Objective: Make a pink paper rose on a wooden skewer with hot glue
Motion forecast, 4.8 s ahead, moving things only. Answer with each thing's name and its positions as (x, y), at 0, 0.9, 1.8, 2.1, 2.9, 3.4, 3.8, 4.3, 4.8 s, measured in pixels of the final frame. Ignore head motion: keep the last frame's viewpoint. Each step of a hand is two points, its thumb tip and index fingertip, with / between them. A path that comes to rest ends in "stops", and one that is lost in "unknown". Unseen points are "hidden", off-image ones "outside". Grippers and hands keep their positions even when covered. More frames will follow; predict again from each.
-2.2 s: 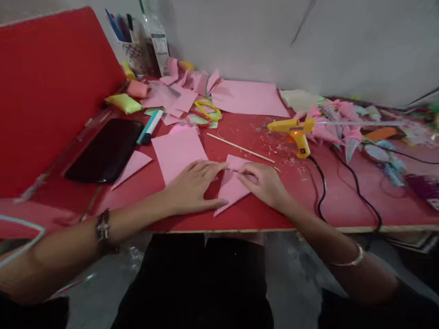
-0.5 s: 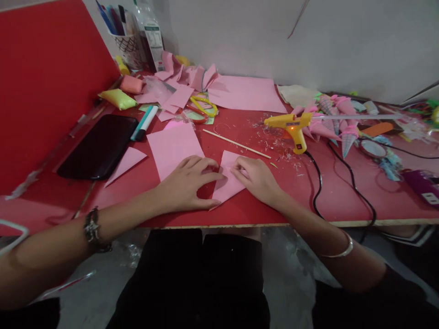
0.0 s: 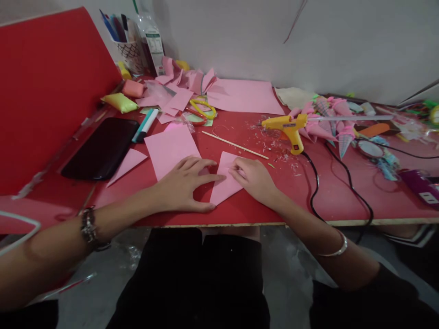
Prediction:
folded pink paper: (227, 179) (233, 178) (246, 178) (237, 190) (239, 190) (237, 191) stops
left hand: (214, 207)/(224, 178) (210, 210)/(224, 178) (216, 209)/(227, 173) (222, 238)/(236, 199) (222, 212)/(226, 205) (221, 202)/(203, 208) (215, 195)/(206, 189) (198, 205)/(222, 204) (186, 210)/(209, 206)
right hand: (230, 170)/(235, 176) (235, 215)/(224, 199) (240, 219)/(241, 193) (242, 233)/(235, 198) (244, 210)/(241, 211) (241, 199)/(246, 201) (241, 197)/(249, 203) (240, 197)/(248, 202) (238, 208)/(223, 204)

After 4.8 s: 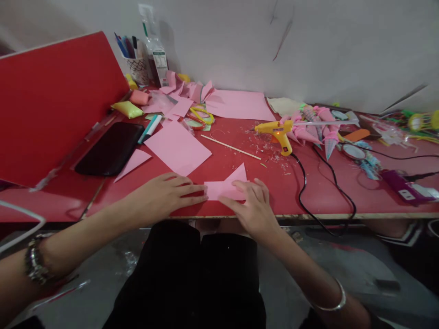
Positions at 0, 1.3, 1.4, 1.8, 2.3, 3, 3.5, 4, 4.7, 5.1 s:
small pink paper rectangle: hidden hidden hidden hidden hidden hidden (239, 182) (240, 180) (244, 181) (265, 181)
left hand: (185, 203)/(207, 200) (185, 204)/(206, 201) (186, 201)/(209, 196) (210, 210)/(220, 186) (222, 188)/(218, 182) (218, 187)/(221, 173) (218, 187)/(222, 172) (219, 186)/(222, 175) (216, 188)/(222, 172) (216, 188)/(222, 173)
right hand: (233, 202)/(219, 198) (236, 199)/(232, 172) (237, 199)/(229, 179) (245, 181)/(235, 186) (241, 167)/(234, 174) (236, 173)/(229, 172) (238, 178)/(237, 172) (245, 184)/(240, 182) (252, 193)/(247, 195) (271, 189)/(263, 191)

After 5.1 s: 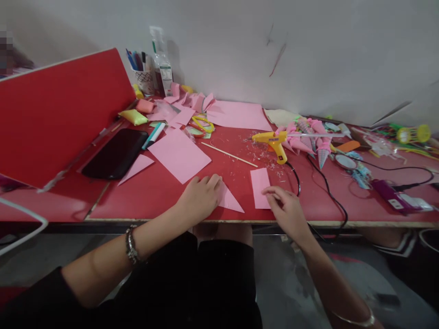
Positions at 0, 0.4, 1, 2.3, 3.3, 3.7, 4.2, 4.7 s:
folded pink paper: (227, 198) (230, 197) (214, 186) (222, 193) (213, 193) stops
small pink paper rectangle: (261, 187) (235, 170) (185, 113) (191, 115) stops
left hand: (214, 193)/(220, 179) (232, 187)/(222, 186) (188, 128)/(183, 120) (213, 210)/(214, 211) (196, 194)/(191, 201) (197, 190)/(186, 199) (198, 192)/(201, 188) (189, 201)/(206, 191)
right hand: (266, 195)/(259, 197) (243, 187)/(236, 188) (226, 198)/(227, 178) (236, 210)/(215, 196) (227, 193)/(232, 204) (229, 191)/(233, 201) (228, 191)/(231, 199) (226, 192)/(220, 186)

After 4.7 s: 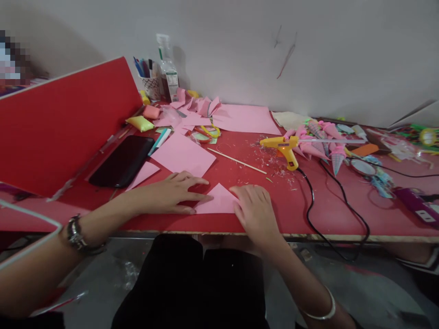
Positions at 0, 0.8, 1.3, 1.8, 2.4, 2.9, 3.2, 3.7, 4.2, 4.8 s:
folded pink paper: (219, 201) (219, 202) (220, 202) (224, 206) (225, 199) (226, 158) (222, 145) (222, 150) (218, 144) (218, 142)
flat pink paper sheet: (183, 157) (184, 156) (190, 168) stops
left hand: (194, 211)/(212, 200) (191, 213)/(211, 198) (189, 212)/(210, 195) (202, 220)/(209, 199) (199, 194)/(206, 200) (207, 154)/(211, 155) (210, 159)/(214, 151) (211, 149)/(203, 140) (214, 149)/(210, 155) (214, 151)/(211, 162)
right hand: (234, 201)/(227, 195) (230, 224)/(226, 214) (257, 222)/(249, 214) (247, 220)/(245, 202) (244, 206)/(231, 198) (242, 159)/(237, 161) (234, 148)/(236, 152) (230, 155)/(237, 161) (229, 151)/(232, 151) (222, 156)/(221, 158)

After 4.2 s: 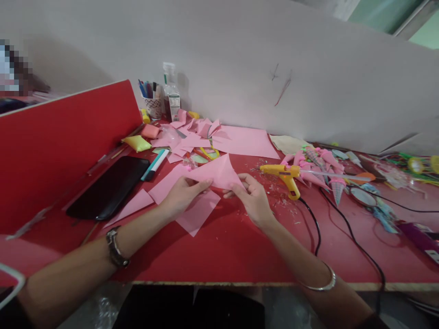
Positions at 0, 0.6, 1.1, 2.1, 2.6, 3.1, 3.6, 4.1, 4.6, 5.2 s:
folded pink paper: (218, 174) (218, 172) (218, 179) (218, 189) (216, 187) (212, 184) (220, 203) (225, 194) (218, 190) (225, 194)
left hand: (214, 179)/(209, 184) (213, 181)/(209, 192) (217, 189)/(217, 196) (223, 200)/(218, 205) (221, 194)/(219, 208) (215, 186)/(205, 204) (224, 204)/(203, 217) (219, 192)/(207, 210) (211, 185)/(201, 206) (219, 194)/(209, 215)
right hand: (230, 183)/(232, 181) (222, 189)/(221, 190) (222, 190)/(220, 193) (214, 200)/(210, 199) (219, 195)/(218, 191) (222, 192)/(220, 201) (217, 199)/(224, 211) (225, 188)/(229, 202) (215, 207)/(217, 182) (223, 191)/(230, 195)

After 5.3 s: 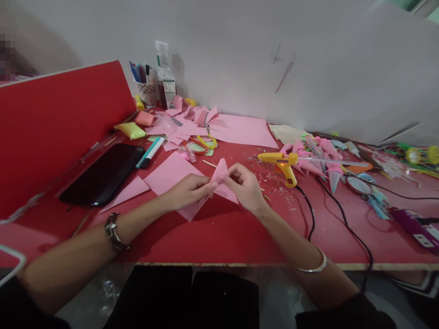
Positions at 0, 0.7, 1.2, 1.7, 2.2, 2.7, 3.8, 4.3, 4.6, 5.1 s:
folded pink paper: (222, 181) (220, 181) (219, 178) (220, 177) (219, 175) (214, 181) (212, 187) (210, 184) (210, 182) (214, 179)
left hand: (218, 184)/(206, 200) (218, 182)/(203, 194) (214, 177)/(205, 188) (215, 185)/(211, 200) (218, 188)/(208, 198) (220, 195)/(212, 204) (214, 172)/(199, 193) (209, 164)/(197, 187) (210, 165)/(198, 187) (215, 179)/(201, 195)
right hand: (220, 177)/(228, 180) (223, 176)/(227, 168) (221, 183)/(215, 183) (221, 177)/(227, 177) (220, 178)/(222, 170) (216, 186)/(223, 204) (205, 198)/(211, 214) (204, 200)/(211, 211) (207, 199)/(210, 209) (216, 180)/(223, 195)

